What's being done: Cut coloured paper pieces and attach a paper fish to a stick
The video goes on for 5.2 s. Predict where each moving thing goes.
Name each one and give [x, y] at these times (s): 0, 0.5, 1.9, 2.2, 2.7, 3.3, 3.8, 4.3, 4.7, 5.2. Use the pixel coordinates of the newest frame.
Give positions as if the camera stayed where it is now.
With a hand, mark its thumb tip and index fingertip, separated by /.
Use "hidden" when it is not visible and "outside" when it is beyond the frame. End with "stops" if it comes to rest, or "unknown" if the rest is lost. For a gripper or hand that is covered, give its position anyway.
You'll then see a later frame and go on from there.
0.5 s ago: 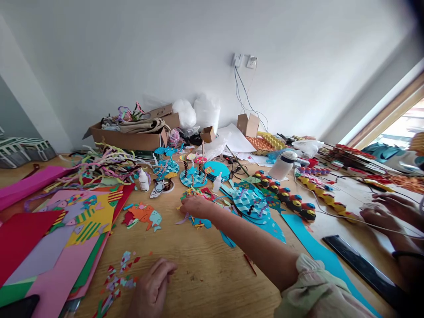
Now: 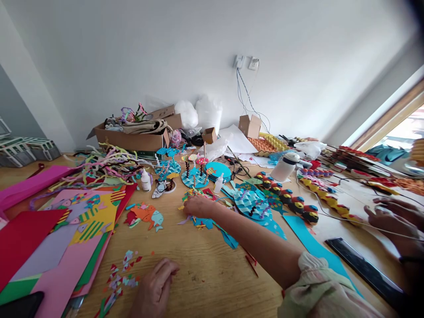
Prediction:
lilac paper piece: hidden hidden [203, 241] [193, 246] [194, 245] [191, 249] [182, 243] stops
red-handled scissors: [297, 297] [297, 297] [297, 297] [297, 297] [297, 297] [297, 297] [294, 301] outside outside [220, 268]
left hand: [171, 274]/[180, 277] [172, 272]/[181, 276] [190, 252]/[197, 253] [198, 239]/[196, 247] [198, 238]/[194, 248] [200, 256]/[194, 267] [193, 255]/[188, 263] [194, 258]/[187, 262] [197, 258]/[191, 260] [193, 255]/[187, 263]
right hand: [191, 212]/[191, 214] [191, 212]/[191, 214] [209, 245]/[207, 250] [210, 273]/[200, 274] [201, 253]/[203, 265] [205, 266]/[205, 276] outside/[306, 316] outside outside/[264, 316] [202, 274]/[207, 270]

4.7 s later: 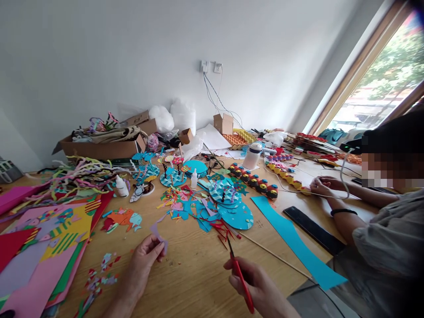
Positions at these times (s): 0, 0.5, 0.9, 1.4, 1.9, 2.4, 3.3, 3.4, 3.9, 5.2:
lilac paper piece: [159, 237] [156, 235] [163, 228] [163, 210] [160, 208] [160, 209] [160, 211] [160, 211] [163, 214] [169, 223]
red-handled scissors: [238, 271] [180, 241] [178, 227] [191, 226] [181, 237] [178, 239] [178, 240] [178, 240] [180, 240] [188, 225]
left hand: [167, 242]/[163, 245] [164, 240]/[160, 248] [168, 236]/[166, 245] [171, 219]/[171, 226] [168, 215]/[168, 221] [168, 217]/[169, 224] [168, 217]/[168, 224] [168, 218]/[168, 225] [170, 220]/[171, 227] [175, 230]/[174, 237]
right hand: [228, 277]/[224, 274] [170, 252]/[177, 249] [167, 238]/[175, 233] [180, 229]/[184, 235] [175, 240]/[180, 250] [173, 242]/[179, 253] [173, 243]/[181, 255] [174, 243]/[182, 254] [174, 241]/[182, 254] [176, 238]/[181, 238]

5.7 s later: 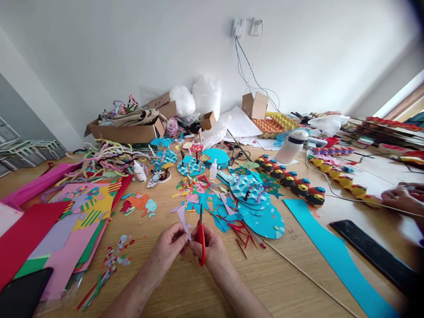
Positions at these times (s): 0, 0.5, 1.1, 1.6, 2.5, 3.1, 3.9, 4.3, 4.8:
lilac paper piece: [184, 220] [171, 212] [173, 211] [175, 212] [182, 219] [181, 222] [198, 249] [188, 234] [183, 224]
red-handled scissors: [201, 236] [194, 251] [194, 252] [192, 253] [202, 236] [201, 237] [211, 231] [204, 236] [198, 253]
left hand: [193, 235]/[189, 241] [178, 221]/[178, 228] [183, 223]/[182, 229] [185, 224]/[184, 230] [190, 232]/[188, 239] [186, 227]/[184, 232] [199, 243]/[192, 250] [188, 229]/[186, 236] [183, 220]/[181, 228]
right hand: [185, 243]/[195, 238] [186, 247]/[191, 259] [186, 247]/[191, 261] [186, 245]/[193, 260] [188, 241]/[194, 238] [188, 243]/[194, 241] [196, 236]/[203, 230] [196, 231]/[198, 243] [188, 244]/[190, 262]

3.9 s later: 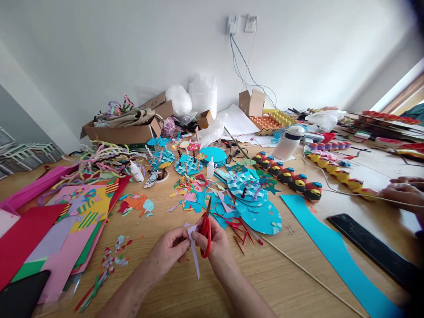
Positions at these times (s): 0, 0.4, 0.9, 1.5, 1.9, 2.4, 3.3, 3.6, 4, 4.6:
lilac paper piece: [193, 247] [184, 233] [178, 223] [181, 225] [182, 225] [182, 227] [183, 233] [183, 234] [181, 234] [180, 228]
red-handled scissors: [207, 229] [200, 234] [194, 252] [195, 252] [194, 251] [194, 252] [193, 250] [193, 251] [194, 247] [198, 235]
left hand: [195, 241]/[188, 249] [183, 228]/[182, 235] [178, 219]/[177, 227] [181, 222]/[180, 229] [182, 221]/[181, 229] [182, 224]/[183, 230] [185, 229]/[185, 236] [183, 229]/[184, 236] [183, 229]/[181, 237] [181, 227]/[180, 233]
right hand: [192, 235]/[198, 228] [192, 229]/[194, 241] [183, 242]/[186, 261] [184, 240]/[183, 258] [183, 241]/[187, 257] [183, 241]/[188, 259] [183, 240]/[186, 256] [183, 240]/[185, 257] [184, 238]/[186, 253] [186, 240]/[191, 242]

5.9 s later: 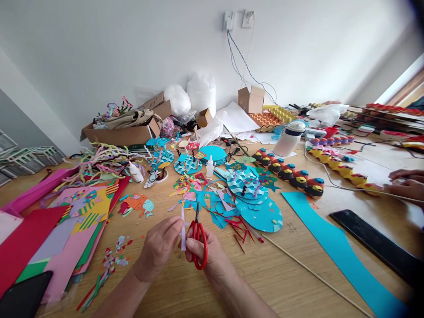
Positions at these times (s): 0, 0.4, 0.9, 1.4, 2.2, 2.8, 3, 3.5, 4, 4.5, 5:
lilac paper piece: [183, 230] [186, 224] [179, 226] [179, 223] [166, 212] stops
red-handled scissors: [197, 237] [199, 237] [196, 240] [197, 239] [190, 252] stops
left hand: [176, 229]/[187, 224] [181, 224]/[179, 218] [182, 226]/[179, 237] [186, 235]/[185, 241] [173, 219]/[174, 223] [179, 221]/[180, 225] [180, 222]/[180, 226] [177, 220]/[178, 225] [178, 222]/[178, 228] [179, 222]/[180, 227] [176, 222]/[176, 227]
right hand: [188, 241]/[189, 241] [184, 241]/[189, 241] [181, 241]/[187, 244] [182, 240]/[189, 245] [183, 245]/[189, 257] [184, 245]/[190, 257] stops

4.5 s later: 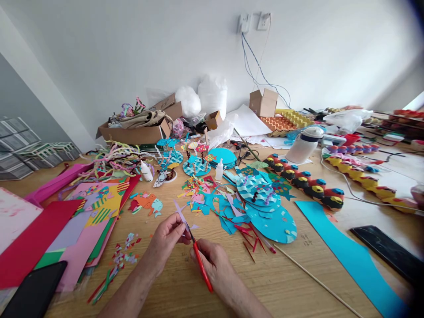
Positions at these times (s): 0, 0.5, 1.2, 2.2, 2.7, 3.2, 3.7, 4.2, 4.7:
lilac paper piece: [181, 216] [179, 216] [191, 226] [179, 214] [180, 216] [180, 215] [181, 218] [181, 219] [187, 225]
red-handled scissors: [199, 257] [200, 256] [210, 239] [200, 256] [199, 257] [199, 257] [199, 257] [198, 256] [209, 239]
left hand: [190, 225]/[190, 230] [187, 224]/[187, 229] [197, 239]/[197, 244] [188, 224]/[187, 230] [187, 225]/[187, 230] [189, 225]/[188, 230] [189, 227]/[189, 232] [189, 228]/[189, 233] [196, 238]/[195, 243]
right hand: [192, 249]/[200, 266] [192, 249]/[199, 265] [194, 246]/[202, 241] [193, 250]/[191, 265] [191, 249]/[192, 265] [192, 250]/[201, 265] [191, 250]/[198, 265] [192, 249]/[198, 265] [194, 244]/[200, 240]

